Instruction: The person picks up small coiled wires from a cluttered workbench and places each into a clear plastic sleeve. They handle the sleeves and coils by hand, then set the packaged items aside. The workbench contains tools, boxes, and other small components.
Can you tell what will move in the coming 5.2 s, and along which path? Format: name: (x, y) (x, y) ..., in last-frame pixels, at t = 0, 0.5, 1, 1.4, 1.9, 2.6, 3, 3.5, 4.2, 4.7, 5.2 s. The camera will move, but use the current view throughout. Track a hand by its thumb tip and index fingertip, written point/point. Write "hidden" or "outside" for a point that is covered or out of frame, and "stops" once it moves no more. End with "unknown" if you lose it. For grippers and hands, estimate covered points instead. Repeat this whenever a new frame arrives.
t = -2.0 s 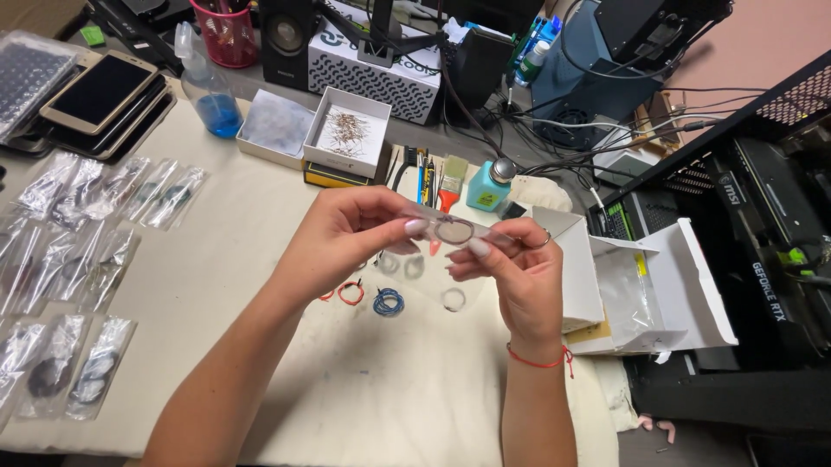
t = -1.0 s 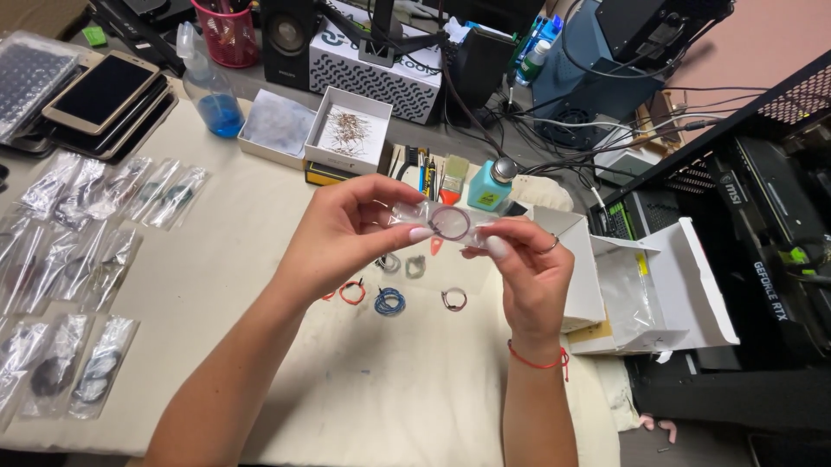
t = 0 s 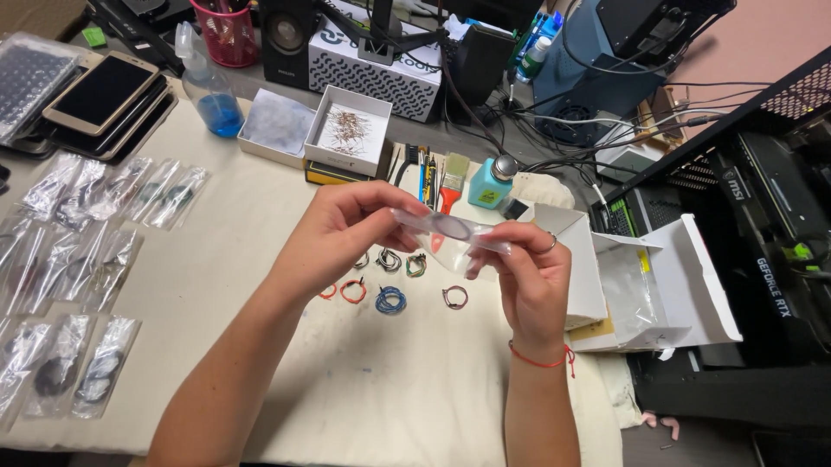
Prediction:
clear plastic sleeve containing a dark wire coil: (451, 230) (450, 228) (442, 229) (439, 223) (446, 240) (445, 248) (444, 240) (387, 223) (208, 205) (213, 203) (212, 198)
left hand: (399, 216)/(423, 213) (420, 237)/(421, 217) (406, 230)/(419, 218) (397, 211)/(417, 208) (428, 251)/(433, 229) (424, 241)/(430, 235) (417, 234)/(409, 231) (346, 219)/(348, 217) (193, 227)/(175, 223) (206, 219)/(181, 212) (214, 216)/(195, 208)
right hand: (504, 241)/(488, 235) (475, 248)/(481, 229) (479, 231)/(481, 227) (504, 239)/(481, 227) (474, 243)/(490, 229) (470, 246)/(471, 240) (478, 239)/(494, 246) (463, 232)/(471, 228) (482, 225)/(485, 223) stops

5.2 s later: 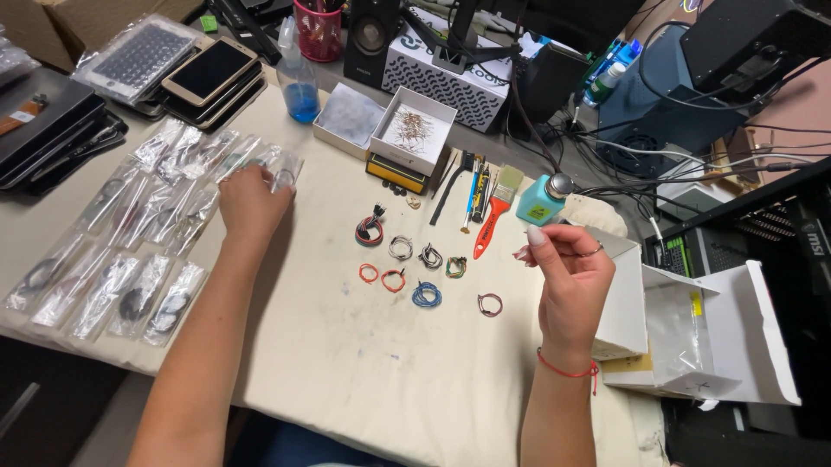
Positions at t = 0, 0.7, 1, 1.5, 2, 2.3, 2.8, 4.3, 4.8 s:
clear plastic sleeve: hidden hidden hidden hidden hidden hidden hidden (499, 295) (461, 210)
left hand: (282, 188)/(268, 179) (293, 192)/(287, 179) (286, 183)/(285, 180) (399, 219)/(400, 214) (469, 330)/(471, 327) (471, 328)/(471, 326) (464, 322)/(465, 319) (498, 288)/(497, 274) (439, 137)/(443, 148)
right hand: (533, 232)/(536, 232) (528, 233)/(532, 232) (532, 233)/(536, 230) (592, 238)/(601, 237) (700, 332)/(706, 319) (651, 338)/(678, 329) (669, 329)/(670, 334) (528, 293)/(531, 278) (535, 252)/(542, 244)

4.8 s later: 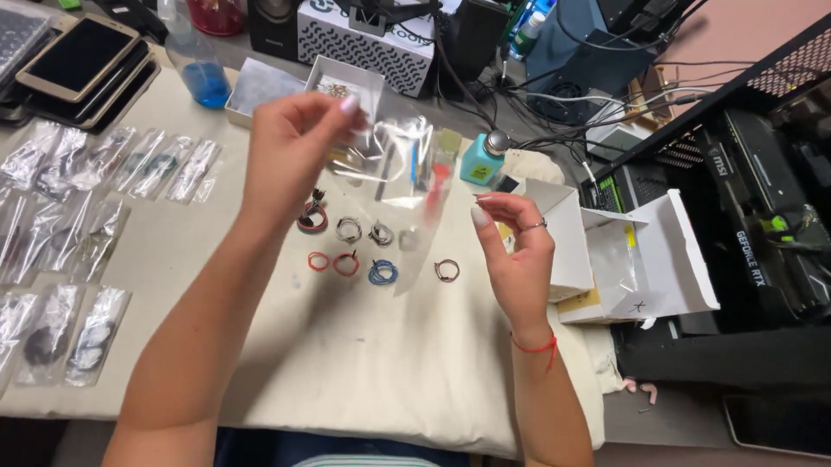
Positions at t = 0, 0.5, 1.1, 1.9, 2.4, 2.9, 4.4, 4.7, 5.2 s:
clear plastic sleeve: (396, 182) (399, 216) (403, 221) (414, 231) (414, 233) (423, 244) (465, 215) (492, 209) (519, 175)
thin maroon and white wire coil: (447, 270) (447, 272) (438, 295) (439, 284) (436, 278) (435, 243) (439, 232) (465, 237) (482, 220)
left hand: (359, 106)/(366, 118) (412, 238)/(410, 245) (403, 266)/(414, 262) (407, 286)/(431, 274) (414, 292)/(439, 271) (416, 250)/(445, 226) (444, 211)/(456, 205) (426, 209)/(423, 173) (417, 199)/(419, 178)
right hand: (476, 214)/(482, 205) (455, 275)/(459, 269) (447, 299)/(450, 291) (442, 285)/(449, 286) (444, 267)/(462, 274) (435, 275)/(458, 233) (475, 219)/(500, 188) (495, 198)/(502, 198) (552, 188)/(554, 187)

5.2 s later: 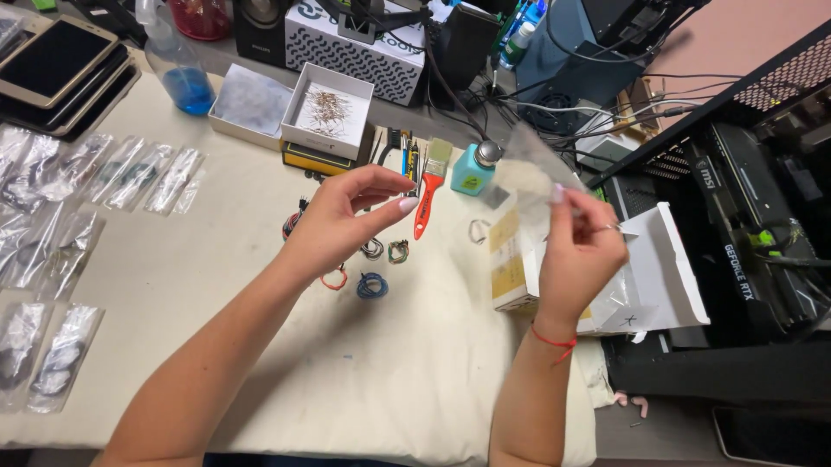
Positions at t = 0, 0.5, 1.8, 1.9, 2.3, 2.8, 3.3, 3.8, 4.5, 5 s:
clear plastic sleeve: (517, 185) (504, 183) (440, 169) (443, 190) (435, 204) (440, 210) (430, 224) (422, 235) (441, 249) (435, 242)
thin maroon and white wire coil: (479, 231) (468, 212) (412, 232) (420, 232) (415, 221) (418, 216) (412, 222) (414, 209) (432, 238) (420, 225)
left hand: (413, 211)/(415, 189) (409, 204)/(413, 185) (401, 198)/(423, 183) (417, 218)/(435, 189) (409, 230)/(428, 171) (404, 225)/(422, 183) (397, 225)/(405, 219) (400, 216)/(404, 218) (401, 224)/(428, 215) (417, 238)/(420, 208)
right hand: (550, 199)/(552, 197) (548, 197)/(546, 196) (460, 213)/(456, 208) (467, 207)/(462, 202) (447, 233)/(471, 190) (454, 231)/(476, 196) (457, 222)/(462, 219) (448, 236)/(460, 222) (489, 248)/(483, 247) (489, 260)/(461, 242)

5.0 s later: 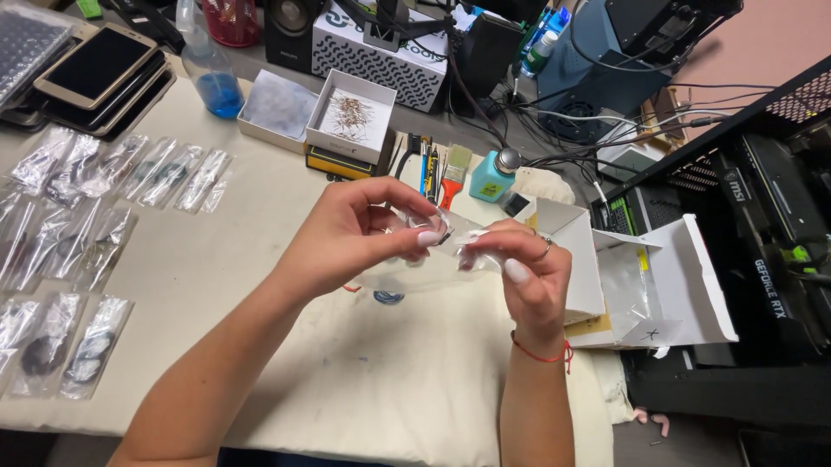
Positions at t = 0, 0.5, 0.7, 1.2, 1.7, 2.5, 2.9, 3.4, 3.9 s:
clear plastic sleeve: (448, 246) (449, 245) (449, 245) (448, 244) (449, 244) (458, 228) (459, 241) (463, 231) (456, 219)
thin maroon and white wire coil: (434, 230) (436, 230) (436, 231) (436, 232) (436, 233) (434, 214) (438, 231) (437, 224) (431, 213)
left hand: (431, 242)/(434, 213) (433, 241)/(436, 216) (434, 241)/(437, 221) (435, 241)/(435, 224) (434, 242)/(433, 226) (421, 221)/(429, 211) (408, 218)/(427, 216) (425, 242)/(430, 215) (419, 219)/(422, 205)
right hand: (502, 266)/(474, 247) (457, 245)/(466, 229) (461, 244)/(468, 234) (462, 245)/(468, 238) (461, 243)/(467, 237) (480, 244)/(484, 235) (518, 254)/(504, 257) (510, 226)/(530, 214) (475, 235)/(481, 227)

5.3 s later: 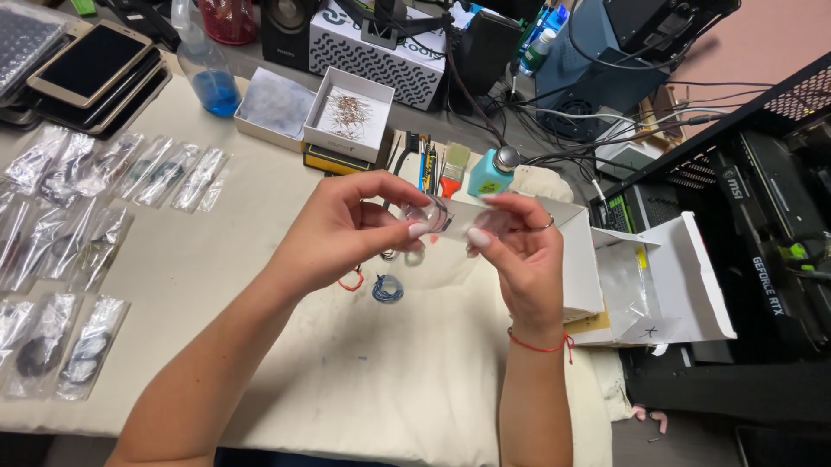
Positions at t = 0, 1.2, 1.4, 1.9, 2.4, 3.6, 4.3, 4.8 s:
clear plastic sleeve: (454, 221) (451, 217) (455, 219) (457, 215) (457, 221) (378, 271) (136, 254) (113, 248)
thin maroon and white wire coil: (431, 217) (427, 211) (427, 211) (427, 208) (433, 217) (343, 260) (129, 269) (110, 264)
left hand: (420, 235)/(427, 202) (394, 199)/(419, 196) (396, 190)/(422, 196) (411, 224)/(411, 169) (409, 219)/(419, 200) (338, 249)/(346, 243) (107, 367)/(114, 352) (102, 391)/(99, 377)
right hand: (475, 234)/(486, 202) (504, 232)/(491, 229) (520, 238)/(489, 227) (481, 233)/(499, 203) (510, 231)/(494, 220) (406, 279)/(391, 256) (141, 234)/(158, 230) (123, 228)/(152, 227)

